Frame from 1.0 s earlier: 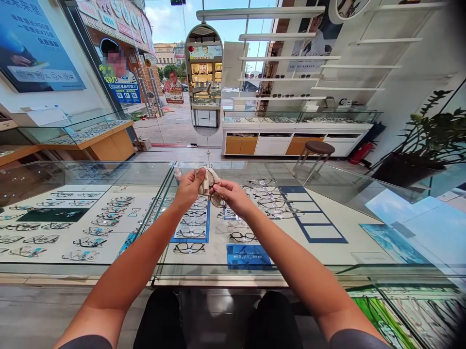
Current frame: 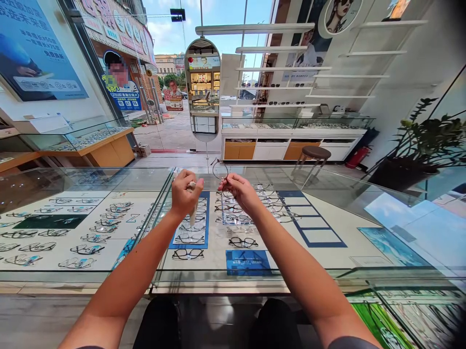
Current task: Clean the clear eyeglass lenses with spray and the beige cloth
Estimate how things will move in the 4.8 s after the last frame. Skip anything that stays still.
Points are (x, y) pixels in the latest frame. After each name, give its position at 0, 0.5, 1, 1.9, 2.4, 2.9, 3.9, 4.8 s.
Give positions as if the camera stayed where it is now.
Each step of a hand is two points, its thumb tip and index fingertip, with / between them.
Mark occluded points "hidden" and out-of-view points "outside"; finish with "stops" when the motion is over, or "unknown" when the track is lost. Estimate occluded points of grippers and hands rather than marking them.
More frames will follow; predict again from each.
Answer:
round thin-rimmed eyeglasses: (221, 177) (215, 184) (217, 181) (208, 119) (220, 122) (226, 123) stops
beige cleaning cloth: (192, 197) (196, 192) (191, 187) (175, 150) (187, 153) (189, 151) (189, 146) (188, 145)
left hand: (202, 179)/(195, 190) (219, 192)/(209, 174) (213, 185)/(199, 172) (202, 130)/(170, 120) (214, 134)/(186, 118) (218, 138)/(192, 116) (221, 136)/(199, 121) (217, 131)/(199, 118)
right hand: (226, 178)/(227, 184) (219, 184)/(222, 193) (240, 169)/(239, 176) (227, 136)/(244, 107) (239, 134)/(253, 118) (240, 134)/(257, 122) (246, 136)/(255, 118) (245, 137)/(254, 118)

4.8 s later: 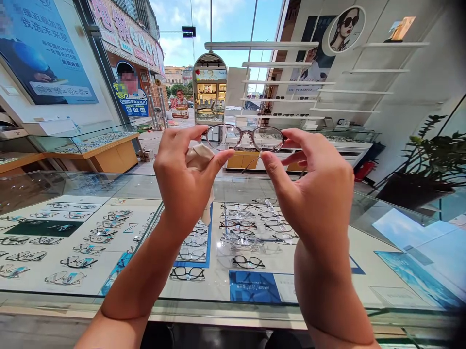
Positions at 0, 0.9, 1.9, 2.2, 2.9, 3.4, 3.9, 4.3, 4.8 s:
beige cleaning cloth: (199, 160) (199, 166) (199, 162) (198, 160) (202, 168) (204, 169) (205, 171) (204, 172) (206, 176)
left hand: (233, 147)/(213, 131) (231, 149)/(214, 126) (230, 150)/(210, 126) (231, 151)/(208, 125) (224, 145)/(199, 115) (221, 151)/(197, 120) (226, 148)/(200, 118) (227, 147)/(199, 112) (228, 149)/(203, 120)
right hand: (265, 154)/(274, 133) (264, 150)/(275, 125) (265, 154)/(272, 126) (265, 150)/(274, 120) (288, 135)/(284, 126) (291, 136)/(281, 121) (291, 136)/(280, 124) (289, 135)/(280, 126) (283, 136)/(276, 132)

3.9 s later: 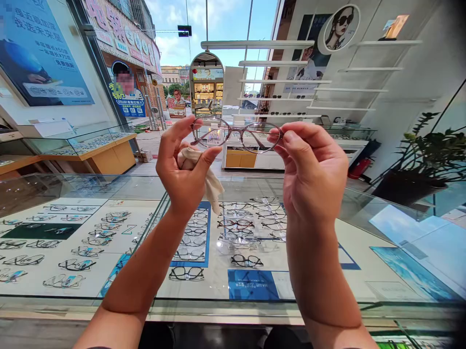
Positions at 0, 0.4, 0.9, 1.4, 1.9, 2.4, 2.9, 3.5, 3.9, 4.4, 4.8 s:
round thin-rimmed eyeglasses: (237, 135) (237, 135) (236, 134) (230, 152) (222, 200) (222, 170) (225, 198) (233, 201) stops
beige cleaning cloth: (201, 172) (201, 173) (203, 176) (193, 184) (186, 206) (184, 197) (183, 208) (190, 218) (198, 221) (192, 224) (192, 224)
white counter drawer with leaflets: hidden hidden hidden hidden hidden (224, 317) (224, 317) (224, 317) (224, 317) (224, 317) (226, 305)
left hand: (220, 149)/(194, 120) (222, 148)/(193, 114) (222, 150)/(197, 122) (208, 152)/(206, 123) (220, 179)/(235, 171) (213, 182)/(203, 184) (213, 196)/(200, 196) (209, 206)/(203, 207) (204, 225)/(201, 210) (214, 336)/(205, 332) (207, 303)/(202, 314)
right hand: (283, 136)/(273, 125) (281, 136)/(273, 127) (276, 136)/(270, 133) (269, 147)/(258, 150) (232, 194)/(220, 189) (233, 167)/(229, 170) (235, 195)/(232, 195) (245, 188)/(238, 185) (299, 231)/(292, 229) (338, 265)/(329, 253) (334, 262)/(325, 247)

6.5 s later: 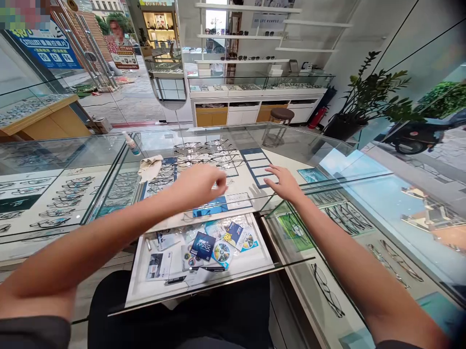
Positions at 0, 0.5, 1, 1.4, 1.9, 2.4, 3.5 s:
thin dark-framed eyeglasses: (226, 160) (226, 160) (228, 162) (231, 161) (245, 237) hidden (268, 174)
left hand: (222, 187)/(218, 192) (231, 164)/(227, 164) (228, 167)/(224, 166) (231, 166)/(227, 166) (236, 239)/(234, 240) unknown
right hand: (264, 179)/(262, 171) (265, 179)/(263, 171) (264, 179)/(262, 171) (264, 179)/(262, 171) (278, 172)/(280, 169) (281, 174)/(282, 170) (290, 172)/(289, 172)

